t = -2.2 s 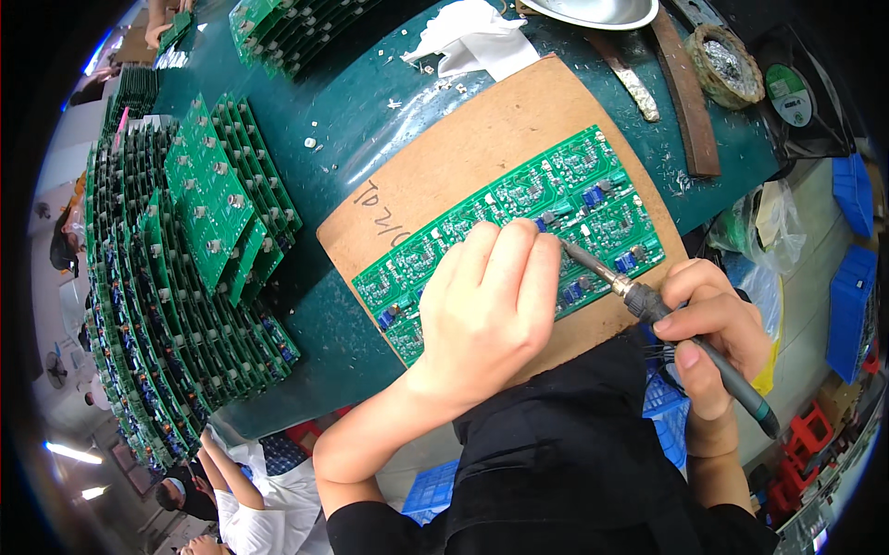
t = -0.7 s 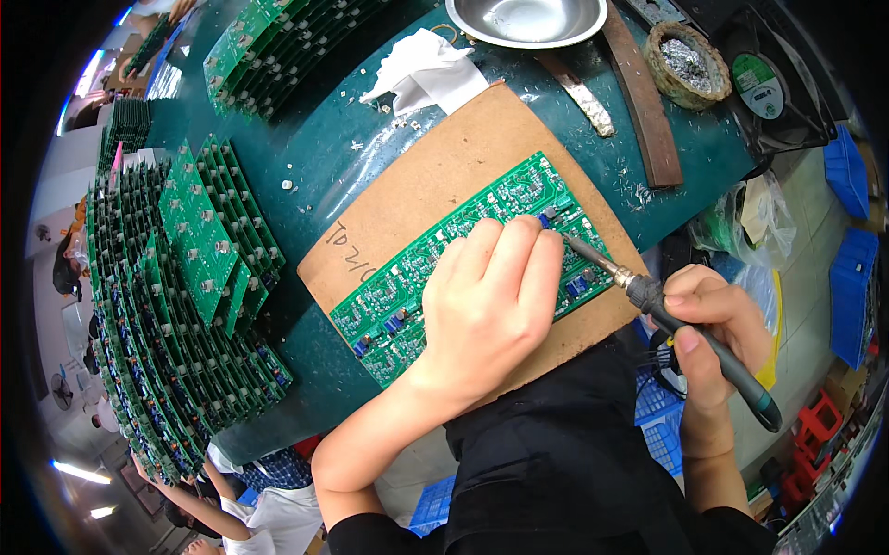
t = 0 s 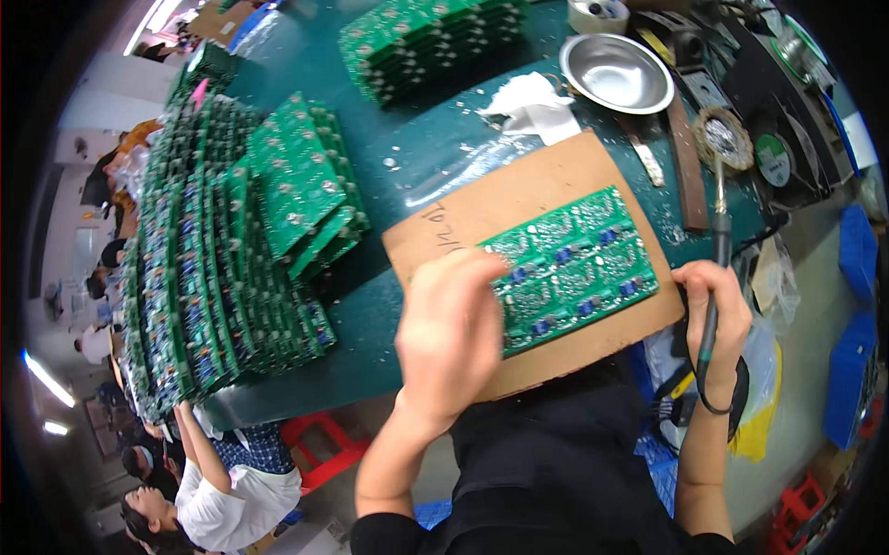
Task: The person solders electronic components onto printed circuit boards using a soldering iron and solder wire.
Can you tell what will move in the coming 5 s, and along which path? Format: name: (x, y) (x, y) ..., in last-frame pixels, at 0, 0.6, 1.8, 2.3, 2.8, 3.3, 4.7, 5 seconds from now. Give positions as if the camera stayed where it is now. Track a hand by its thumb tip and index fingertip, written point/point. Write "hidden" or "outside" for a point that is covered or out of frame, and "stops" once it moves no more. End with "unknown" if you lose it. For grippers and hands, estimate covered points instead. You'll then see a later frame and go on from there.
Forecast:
soldering iron: (720, 264) (796, 287) (749, 177) (366, 101) (348, 165) outside (771, 177) (707, 295)
green circuit board panel: (556, 275) (574, 308) (464, 221) (287, 149) (279, 167) stops
green circuit board panel: (424, 19) (424, 19) (424, 19) (424, 19) (424, 19) (424, 19) (495, 136) (444, 171)
left hand: (482, 286)/(492, 265) (445, 272)/(439, 246) (448, 269)/(420, 241) (427, 307)/(422, 292) (414, 310)/(410, 295) (248, 172)/(322, 172) (327, 229)/(336, 209) (307, 296)/(308, 277)
right hand: (687, 277)/(696, 272) (708, 333)/(740, 303) (626, 247)/(652, 227) (348, 163)/(332, 148) (350, 218)/(339, 211) (490, 18)/(491, 4) (708, 194)/(741, 183) (671, 332)/(691, 333)

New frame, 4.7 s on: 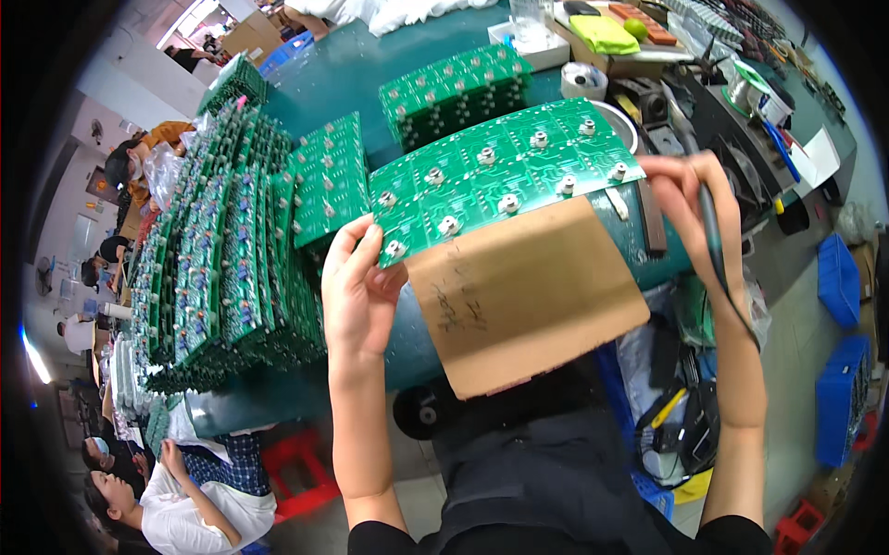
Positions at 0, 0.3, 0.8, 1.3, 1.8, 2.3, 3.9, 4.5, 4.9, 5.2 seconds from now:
soldering iron: (699, 187) (666, 297) (786, 307) (693, 237) (691, 231) (640, 216) (532, 296) (502, 329) (508, 323) (546, 309)
green circuit board panel: (503, 169) (461, 198) (458, 196) (488, 234) (514, 268) (541, 304) (517, 286) stops
cardboard pad with red foam backing: (525, 294) (530, 292) (599, 285) (541, 300) (521, 292) (535, 285) (514, 280) stops
left hand: (370, 226)/(378, 214) (342, 280)/(343, 267) (386, 284)/(380, 274) (442, 334)/(429, 318) (411, 343)/(403, 285) (441, 311)/(447, 317) (431, 297)/(426, 292) (447, 296)/(445, 290) stops
right hand: (651, 206)/(677, 197) (640, 334)/(656, 328) (751, 276)/(770, 279) (660, 222)/(685, 235) (652, 220)/(683, 228) (640, 264)/(649, 256) (526, 327)/(518, 294) (508, 346)/(493, 319) (514, 339)/(501, 315) (552, 326)/(546, 303)

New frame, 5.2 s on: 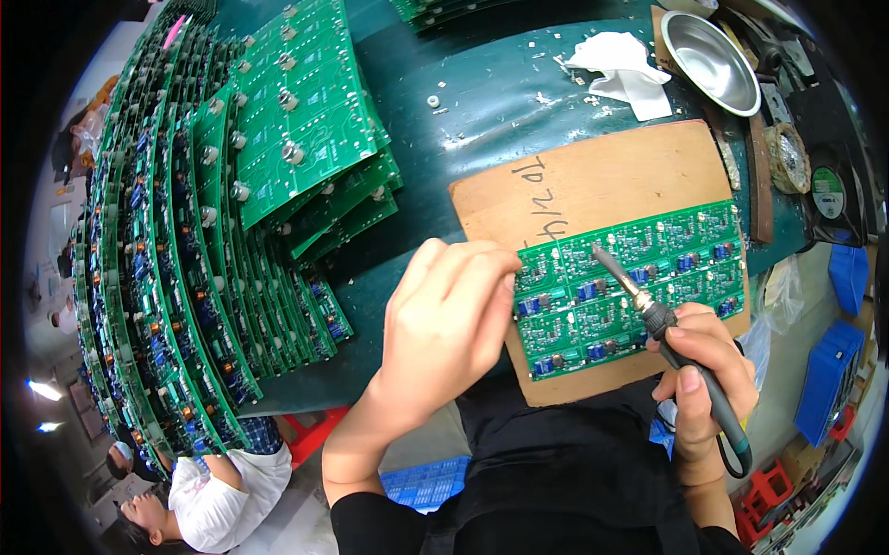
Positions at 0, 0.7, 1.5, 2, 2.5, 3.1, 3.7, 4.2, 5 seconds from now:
soldering iron: (671, 340) (671, 339) (713, 326) (710, 318) (757, 314) (748, 298) (777, 295) (771, 290) (808, 254)
green circuit board panel: (632, 287) (640, 286) (647, 283) (640, 279) (660, 274) (642, 276) (653, 270) (640, 275) (631, 277)
cardboard pad with red foam backing: (607, 257) (612, 253) (622, 250) (621, 246) (641, 240) (629, 240) (646, 234) (639, 239) (631, 247)
thin solder wire: (544, 252) (583, 241) (627, 232) hidden hidden (668, 216) (688, 210) (704, 206) hidden
left hand: (505, 275)/(513, 265) (557, 259)/(568, 252) (603, 248)/(611, 235) (605, 242)/(619, 235) (621, 245)/(631, 230) (648, 230)/(661, 219) (653, 232)/(668, 223) (684, 218)/(695, 205) (692, 221)/(704, 215)
right hand: (678, 372)/(670, 329) (668, 365)/(664, 325) (713, 347)/(708, 312) (712, 344)/(705, 306) (767, 342)/(753, 309) (755, 325)/(742, 293) (792, 324)/(773, 293) (777, 309)/(762, 281) (806, 254)/(811, 229)

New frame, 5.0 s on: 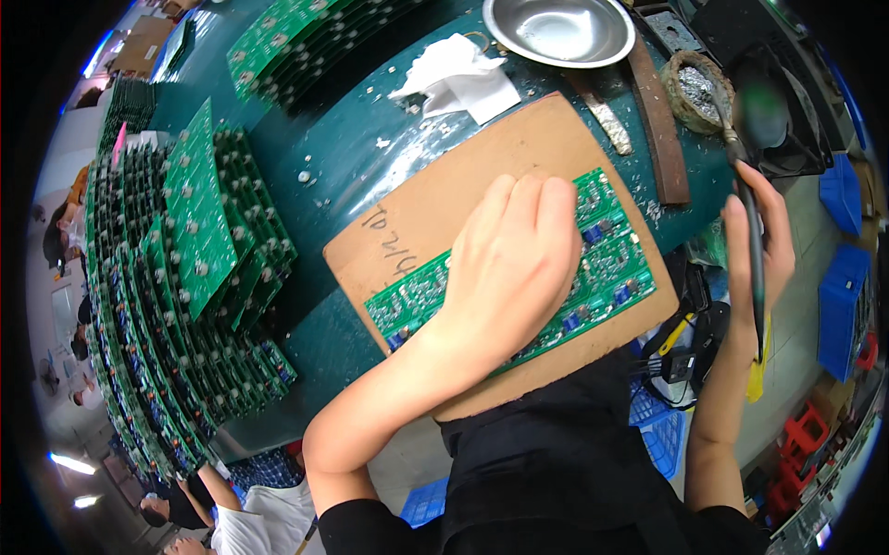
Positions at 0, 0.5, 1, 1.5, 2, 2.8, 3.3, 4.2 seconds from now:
soldering iron: (747, 201) (568, 408) (498, 419) (506, 424) (548, 414) (548, 402) (614, 393) (613, 372)
green circuit board panel: (514, 284) (490, 301) (487, 307) (487, 307) (487, 307) (490, 297) (491, 296) (504, 284)
cardboard pad with red foam backing: (500, 257) (461, 297) (469, 289) (469, 289) (469, 289) (475, 281) (480, 278) (494, 265)
thin solder wire: hidden hidden (415, 343) (425, 346) (439, 337) (463, 323) hidden hidden
left hand: (556, 213)/(563, 203) (392, 364)/(386, 362) (406, 353)/(399, 353) (414, 352)/(407, 353) (406, 357)/(397, 351) (446, 332)/(446, 332) (460, 336)/(458, 328) (486, 309)/(494, 308)
right hand: (743, 202)/(745, 168) (579, 430)/(578, 385) (503, 431)/(493, 405) (513, 437)/(503, 410) (553, 436)/(554, 400) (556, 423)/(550, 390) (626, 415)/(627, 378) (621, 395)/(615, 360)

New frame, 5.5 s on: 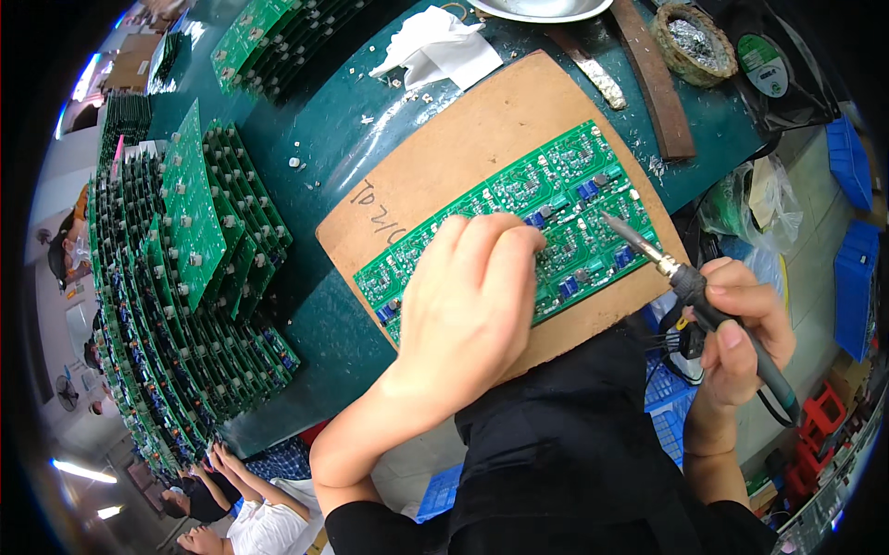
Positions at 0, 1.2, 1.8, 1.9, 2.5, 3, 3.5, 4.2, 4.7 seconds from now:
soldering iron: (708, 305) (766, 200) hidden hidden hidden hidden hidden (777, 391) (761, 389)
green circuit board panel: (511, 239) (514, 245) (505, 248) (496, 238) (509, 213) (473, 209) (527, 220) (487, 436) (484, 429)
cardboard pad with red foam backing: (500, 222) (508, 224) (481, 243) stops
left hand: (521, 252)/(528, 241) (576, 223)/(584, 217) (417, 252)/(389, 232) (393, 263)/(364, 247) (413, 275)/(392, 273) (410, 263)/(388, 257) (327, 336)/(318, 317) (326, 364)/(336, 339) (333, 355)/(344, 333)
right hand: (724, 335)/(711, 294) (767, 222)/(762, 184) (679, 199)/(693, 173) (662, 208)/(681, 191) (662, 218)/(680, 185) (625, 209)/(645, 173) (685, 235)/(705, 195) (663, 476)/(717, 387) (653, 462)/(699, 383)

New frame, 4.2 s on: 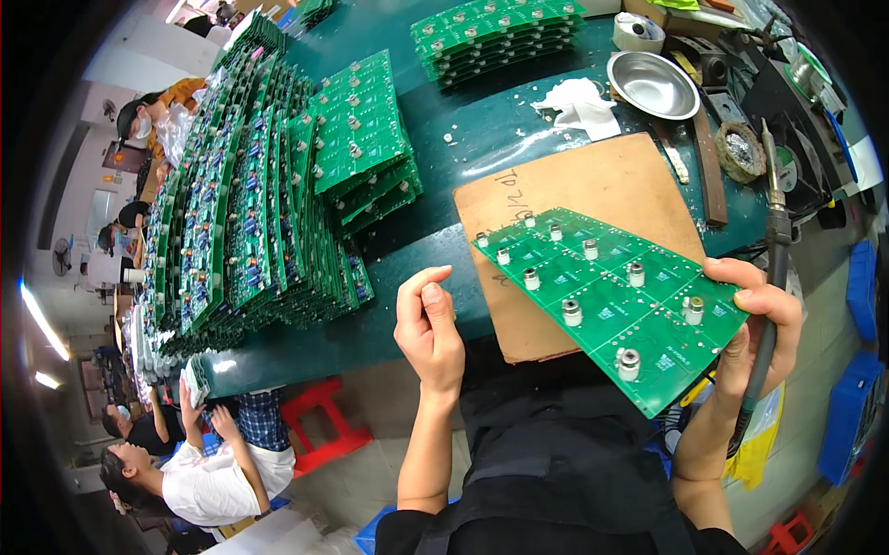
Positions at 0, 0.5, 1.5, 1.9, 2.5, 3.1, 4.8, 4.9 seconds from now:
soldering iron: (775, 271) (768, 284) (435, 115) (431, 119) outside (596, 2) hidden hidden
green circuit board panel: (618, 298) (611, 301) (362, 114) (363, 114) (350, 122) (350, 122) hidden hidden
green circuit board panel: (496, 21) (496, 21) (496, 21) (496, 21) (496, 21) (485, 5) (490, 144) (465, 189)
cardboard pad with red foam backing: (581, 247) (581, 247) (581, 247) (581, 247) (581, 247) (581, 247) (675, 259) (642, 248)
left hand: (430, 284)/(443, 271) (440, 279)/(452, 269) (403, 291)/(416, 281) (407, 289)/(437, 285) (413, 29)/(407, 33) (404, 50)/(403, 52) (447, 229)/(442, 221) (455, 244)/(450, 234)
right hand: (726, 338)/(744, 295) (715, 342)/(733, 298) (407, 158)/(412, 145) (411, 161)/(411, 146) (590, 10)/outside (585, 7)/outside (772, 222)/(780, 241) (782, 206)/(789, 231)

